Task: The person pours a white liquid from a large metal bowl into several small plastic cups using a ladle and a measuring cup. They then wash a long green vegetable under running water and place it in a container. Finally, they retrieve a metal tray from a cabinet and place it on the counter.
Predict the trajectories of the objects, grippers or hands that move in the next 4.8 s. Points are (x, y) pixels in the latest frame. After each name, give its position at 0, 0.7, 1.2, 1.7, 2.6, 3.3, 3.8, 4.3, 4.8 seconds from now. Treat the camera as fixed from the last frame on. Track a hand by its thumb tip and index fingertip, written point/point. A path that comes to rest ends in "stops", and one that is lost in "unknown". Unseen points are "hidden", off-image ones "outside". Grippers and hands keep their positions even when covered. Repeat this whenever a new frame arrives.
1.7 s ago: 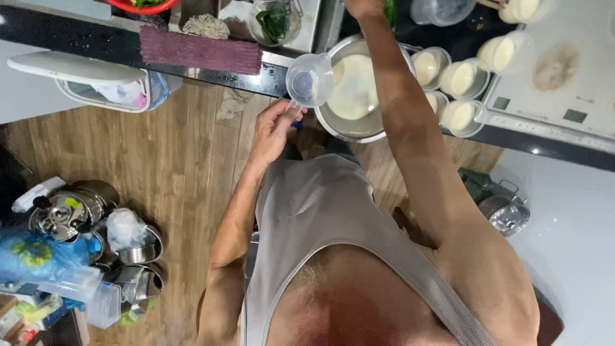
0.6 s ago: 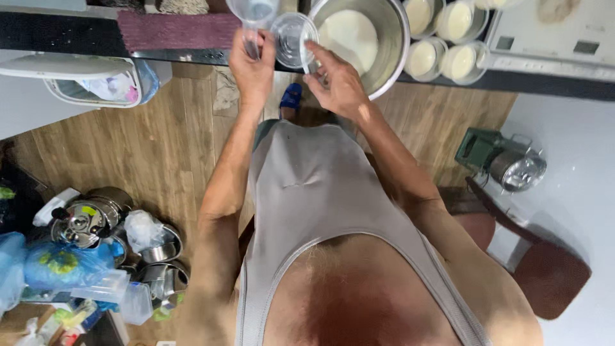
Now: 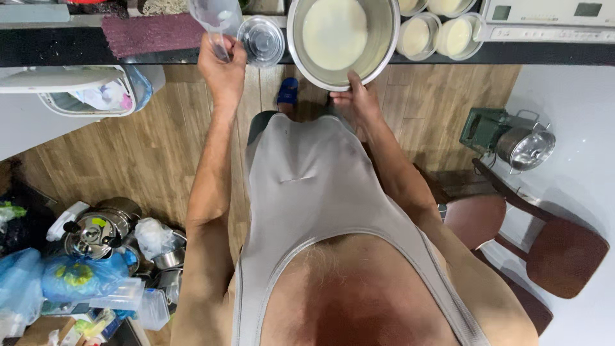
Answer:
clear plastic measuring cup with handle: (216, 13) (209, 20) (260, 14) (282, 7) (289, 4) (284, 4) (287, 7) (290, 9) (296, 7)
large stainless steel bowl: (343, 35) (341, 23) (359, 15) (361, 13) (368, 13) (354, 14) (337, 30) (351, 21) (362, 16)
left hand: (238, 41)/(228, 45) (233, 50)/(223, 55) (274, 38)/(266, 36) (293, 29)/(283, 28) (301, 28)/(291, 27) (302, 27)/(292, 25) (312, 29)/(301, 20) (310, 33)/(306, 23) (315, 34)/(302, 28)
right hand: (352, 70)/(343, 75) (366, 54)/(359, 51) (387, 35)/(383, 28) (392, 35)/(393, 36) (395, 46)/(425, 12) (383, 54)/(419, 21) (362, 62)/(414, 25) (386, 56)/(420, 25) (393, 62)/(422, 26)

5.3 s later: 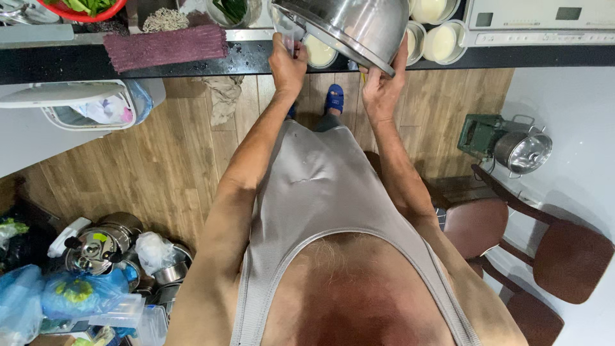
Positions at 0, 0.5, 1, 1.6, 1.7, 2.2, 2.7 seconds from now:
clear plastic measuring cup with handle: (286, 21) (275, 16) (258, 26) (191, 34) (186, 30) outside outside
large stainless steel bowl: (346, 26) (349, 25) (357, 17) outside outside outside outside
left hand: (304, 47)/(290, 42) (298, 43)/(284, 43) (276, 62)/(263, 49) (222, 59)/(213, 57) (216, 52)/(208, 53) (197, 0)/(188, 3) outside
right hand: (379, 63)/(405, 32) (380, 57)/(404, 29) (373, 52)/(372, 46) (297, 12)/(290, 17) outside/(281, 5) outside outside

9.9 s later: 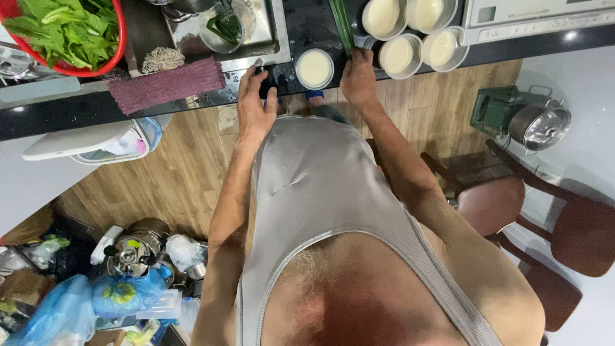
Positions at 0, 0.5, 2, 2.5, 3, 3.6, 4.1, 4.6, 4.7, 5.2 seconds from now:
long green pandan leaf: (341, 23) (323, 25) (136, 38) (125, 35) outside (117, 4) (122, 12) (125, 1) outside (174, 2)
left hand: (272, 89)/(265, 73) (278, 11)/(303, 7) (133, 20)/(131, 6) (121, 7)/outside outside outside outside outside outside outside
right hand: (349, 62)/(350, 48) (337, 54)/(340, 52) unknown

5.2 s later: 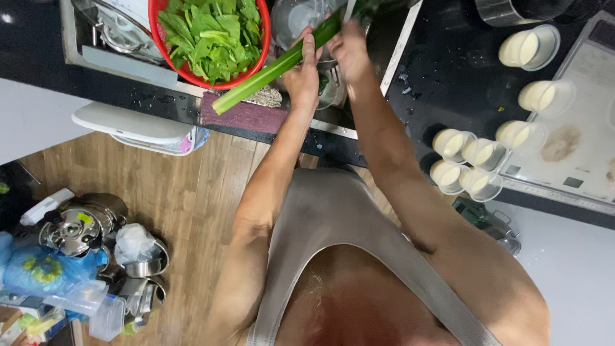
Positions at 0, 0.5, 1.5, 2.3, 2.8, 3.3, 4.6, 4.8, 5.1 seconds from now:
long green pandan leaf: (298, 53) (297, 51) (238, 88) (257, 121) (260, 120) (282, 99) (321, 82) (321, 90) (316, 94)
left hand: (308, 40)/(307, 30) (309, 38)/(310, 29) (252, 71)/(254, 61) (270, 104)/(271, 95) (268, 107)/(273, 96) (242, 113)/(253, 101) (313, 108)/(317, 111) (309, 116)/(315, 117) (307, 111)/(316, 109)
right hand: (340, 8)/(331, 7) (338, 18)/(326, 13) (354, 31)/(361, 20) unknown

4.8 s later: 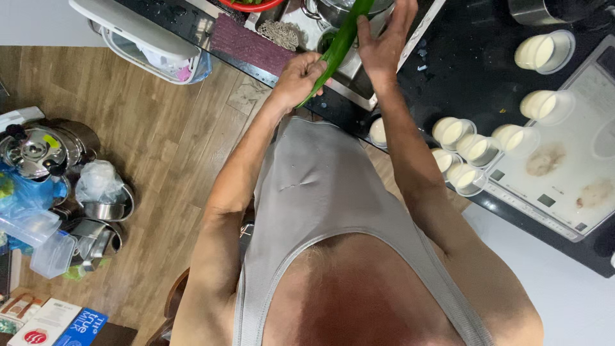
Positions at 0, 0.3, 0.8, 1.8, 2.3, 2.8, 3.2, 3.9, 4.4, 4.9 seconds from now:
long green pandan leaf: (344, 38) (339, 38) (347, 26) (220, 73) (95, 151) (51, 212) (35, 240) (64, 298) (61, 330) outside
left hand: (325, 63)/(330, 67) (326, 53)/(334, 55) (334, 45)/(335, 46) (211, 95)/(224, 87) (106, 167)/(101, 148) (66, 218)/(61, 208) (57, 227)/(56, 234) (72, 289)/(79, 291) (72, 319)/(74, 320) outside
right hand: (365, 20)/outside (373, 12)/(356, 2) (352, 21)/(346, 13) (225, 77)/(219, 68) (94, 152)/(86, 148) (49, 209)/(47, 207) (34, 244)/(34, 243) (65, 300)/(64, 303) (55, 337)/(56, 338) outside

